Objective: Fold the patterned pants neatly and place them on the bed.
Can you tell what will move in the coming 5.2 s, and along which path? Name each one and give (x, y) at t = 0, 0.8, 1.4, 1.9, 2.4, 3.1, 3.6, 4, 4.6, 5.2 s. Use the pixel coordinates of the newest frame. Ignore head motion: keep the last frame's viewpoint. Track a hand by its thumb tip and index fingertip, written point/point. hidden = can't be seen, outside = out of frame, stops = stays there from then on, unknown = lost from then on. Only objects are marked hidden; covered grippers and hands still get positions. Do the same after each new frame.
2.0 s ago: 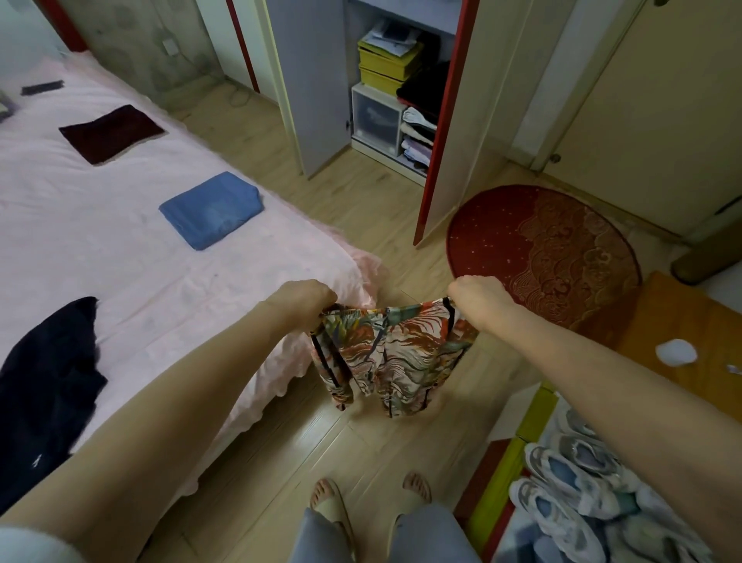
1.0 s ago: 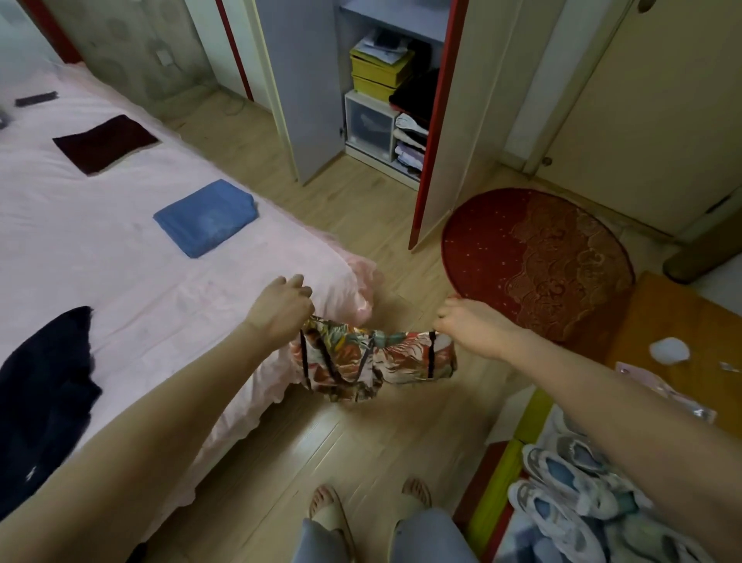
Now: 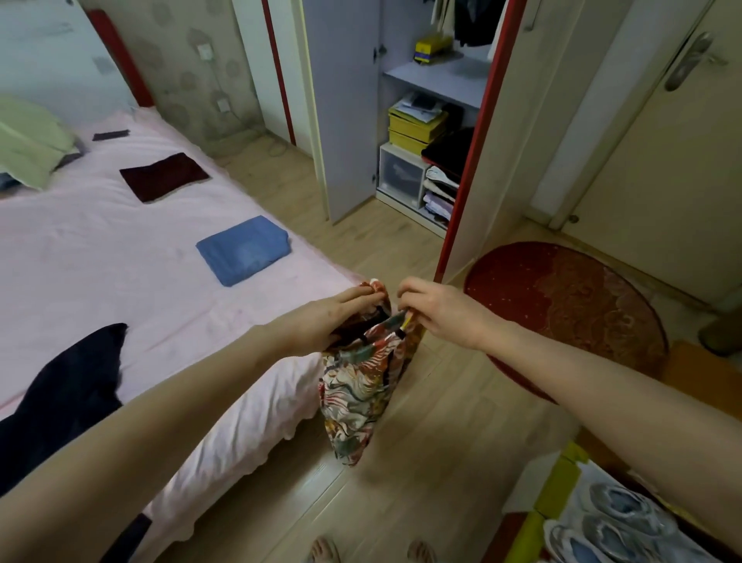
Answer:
floral patterned pants: (365, 369) (364, 371) (362, 384) (347, 406) (374, 392) (354, 380) (357, 391) (345, 351) (317, 366) (327, 332)
left hand: (342, 332)/(381, 287) (356, 333)/(361, 297) (311, 349)/(320, 352) (306, 357)/(315, 357) (326, 350)/(330, 349) (342, 326)/(337, 327) (306, 300)/(311, 317) (327, 365)/(321, 363) (282, 319)/(296, 315) (280, 330)/(296, 341)
right hand: (413, 313)/(398, 307) (389, 315)/(372, 306) (389, 334)/(383, 335) (368, 355)/(380, 339) (384, 330)/(386, 329) (398, 307)/(384, 305) (342, 317)/(343, 311) (348, 275)/(338, 264) (332, 306)/(321, 286) (325, 292)/(316, 281)

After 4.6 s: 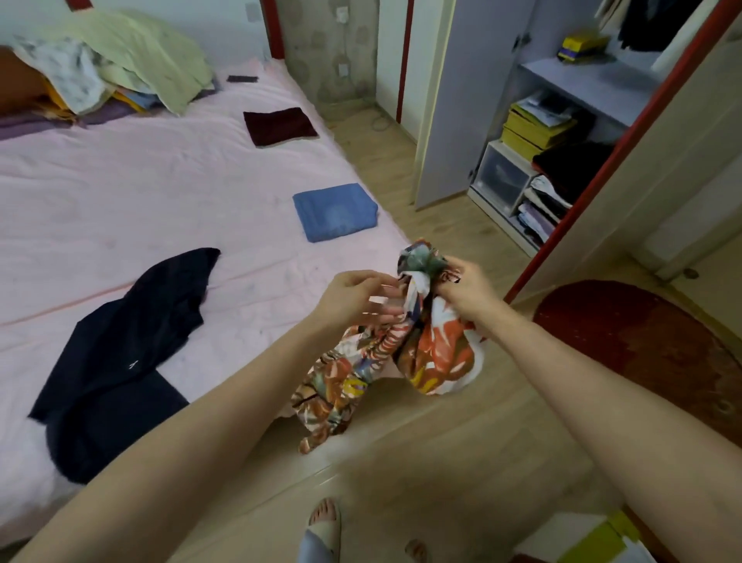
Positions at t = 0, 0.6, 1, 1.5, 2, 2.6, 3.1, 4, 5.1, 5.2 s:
floral patterned pants: (400, 342) (415, 313) (407, 321) (345, 349) (247, 361) (208, 292) (231, 272) (235, 264) (207, 282) (206, 288)
left hand: (382, 286)/(395, 287) (371, 297)/(380, 312) (337, 305)/(329, 295) (234, 397)/(231, 408) (182, 385)/(170, 398) (144, 296)/(150, 301) (180, 273)/(183, 270) (205, 235)/(204, 237) (181, 349)/(171, 346) (186, 375)/(176, 370)
right hand: (430, 289)/(422, 266) (425, 273)/(418, 259) (456, 276)/(460, 261) (374, 277)/(380, 267) (281, 240)/(280, 234) (257, 204)/(239, 193) (229, 209)/(229, 203) (235, 213)/(243, 212) (221, 328)/(224, 324) (203, 372)/(204, 362)

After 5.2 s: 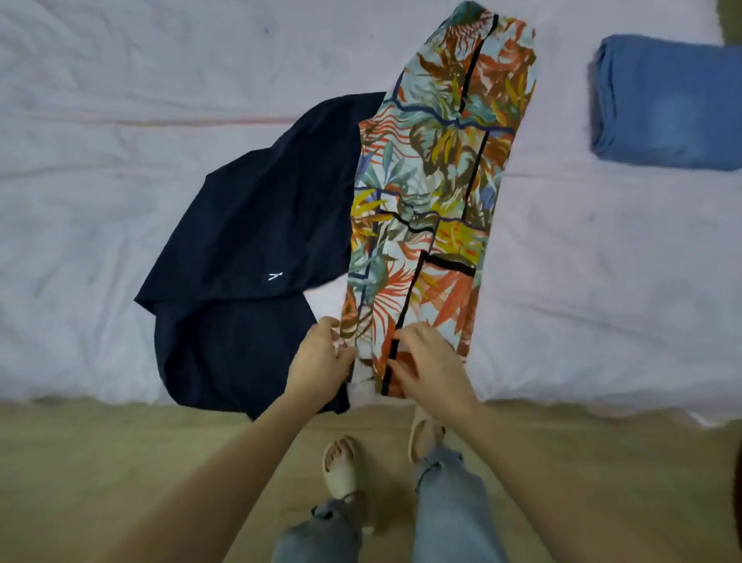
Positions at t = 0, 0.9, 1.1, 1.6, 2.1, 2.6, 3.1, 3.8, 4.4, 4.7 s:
floral patterned pants: (429, 203) (423, 232) (425, 232) (431, 223) (423, 231) (422, 235) (442, 221) (456, 211) (446, 209) (442, 205)
left hand: (355, 343)/(340, 322) (350, 373)/(342, 360) (345, 371)/(339, 358) (386, 383)/(382, 362) (360, 369)/(365, 365) (361, 351)/(374, 365) (426, 280)/(392, 272) (453, 265)/(418, 260) (378, 246)/(367, 250) (382, 243)/(370, 244)
right hand: (387, 361)/(391, 342) (435, 372)/(435, 367) (424, 386)/(431, 379) (394, 358)/(389, 351) (375, 363)/(376, 345) (371, 370)/(360, 363) (448, 390)/(445, 381) (432, 368)/(453, 354) (448, 381)/(445, 372) (425, 375)/(446, 355)

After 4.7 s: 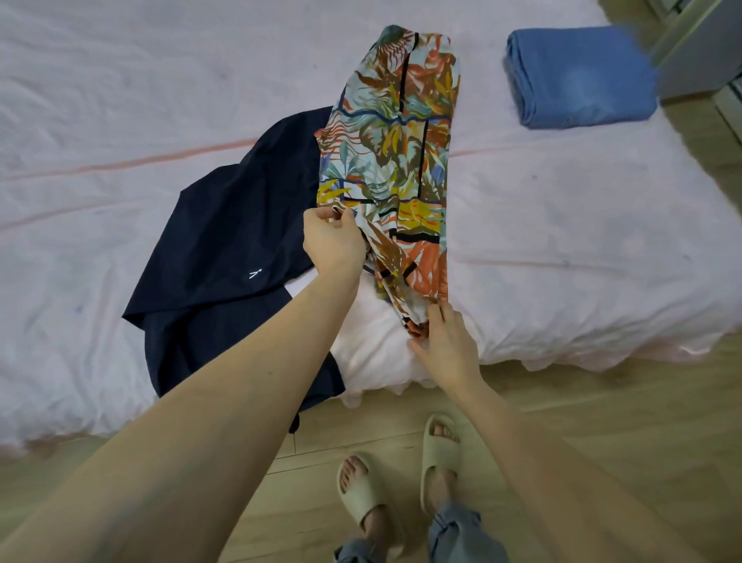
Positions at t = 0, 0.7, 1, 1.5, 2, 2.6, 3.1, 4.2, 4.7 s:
floral patterned pants: (391, 168) (385, 171) (384, 194) (405, 225) (417, 260) (421, 257) (459, 320) (431, 197) (425, 197)
left hand: (343, 208)/(333, 211) (330, 226)/(323, 231) (301, 283)/(298, 292) (288, 342)/(283, 346) (348, 402)/(368, 372) (321, 403)/(327, 405) (367, 494)/(375, 480) (349, 126)/(353, 131) (360, 116)/(361, 127)
right hand: (412, 338)/(428, 316) (424, 319)/(426, 308) (462, 347)/(461, 342) (509, 343)/(486, 314) (526, 397)/(489, 375) (526, 371)/(515, 360) (618, 473)/(592, 457) (509, 100)/(510, 105) (483, 99)/(481, 107)

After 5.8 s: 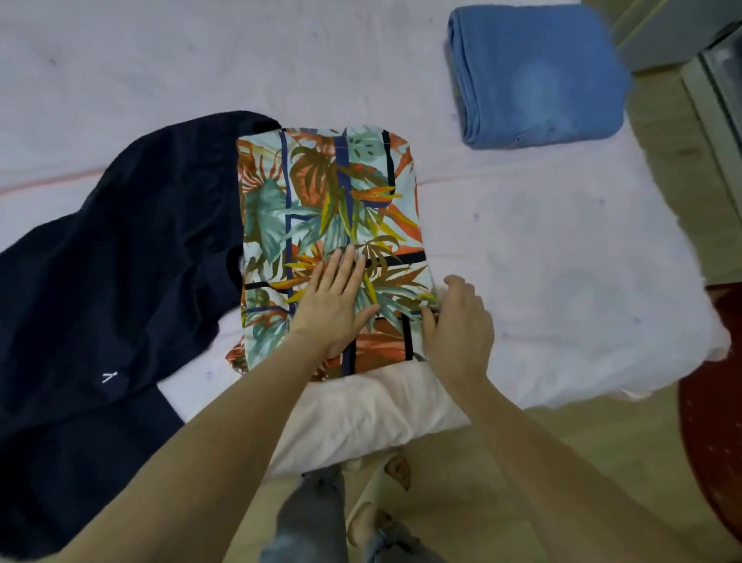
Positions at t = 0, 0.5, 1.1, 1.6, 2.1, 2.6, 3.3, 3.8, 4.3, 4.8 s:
floral patterned pants: (333, 244) (337, 251) (362, 364) (361, 342) (352, 331) (362, 333) (588, 56) (533, 87) (533, 89) (534, 72)
left hand: (378, 302)/(358, 254) (284, 352)/(292, 304) (286, 501)/(291, 486) (260, 317)/(238, 344) (338, 299)/(328, 257) (330, 286)/(303, 289) (587, 2)/(557, 29) (524, 1)/(506, 17) (510, 12)/(505, 10) outside
right hand: (428, 307)/(444, 292) (422, 329)/(400, 288) (481, 457)/(452, 439) (446, 291)/(447, 307) (363, 289)/(365, 248) (364, 284)/(364, 260) (622, 2)/outside (561, 15)/(552, 23) (551, 11)/(557, 21) (553, 5)/outside

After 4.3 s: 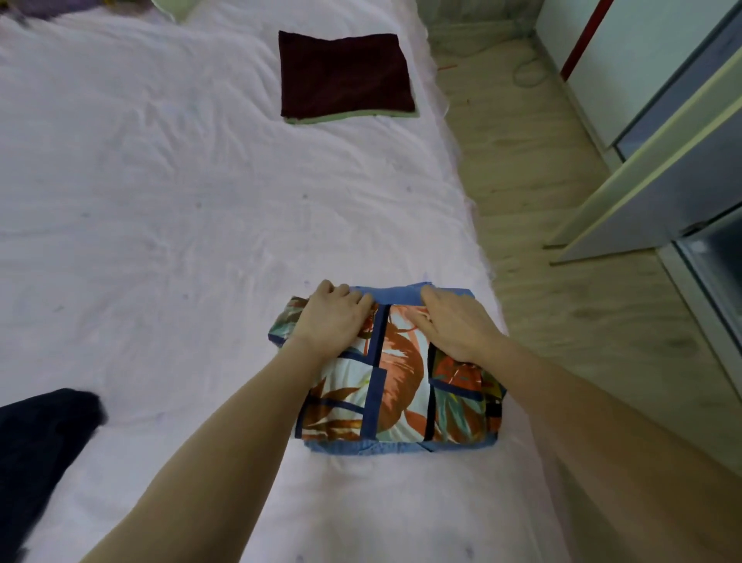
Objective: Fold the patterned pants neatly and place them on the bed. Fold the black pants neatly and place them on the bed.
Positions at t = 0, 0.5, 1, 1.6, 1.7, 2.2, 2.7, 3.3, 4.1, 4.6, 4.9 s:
floral patterned pants: (397, 377) (394, 363) (399, 359) (402, 344) stops
black pants: (41, 453) (41, 453) (41, 453) (41, 453) (41, 453) outside outside hidden hidden hidden hidden
left hand: (363, 305)/(366, 295) (368, 301)/(372, 269) (373, 341)/(352, 296) outside outside outside unknown
right hand: (406, 308)/(424, 306) (409, 301)/(415, 280) (410, 329)/(420, 291) outside/(22, 486) outside/(2, 502) outside unknown

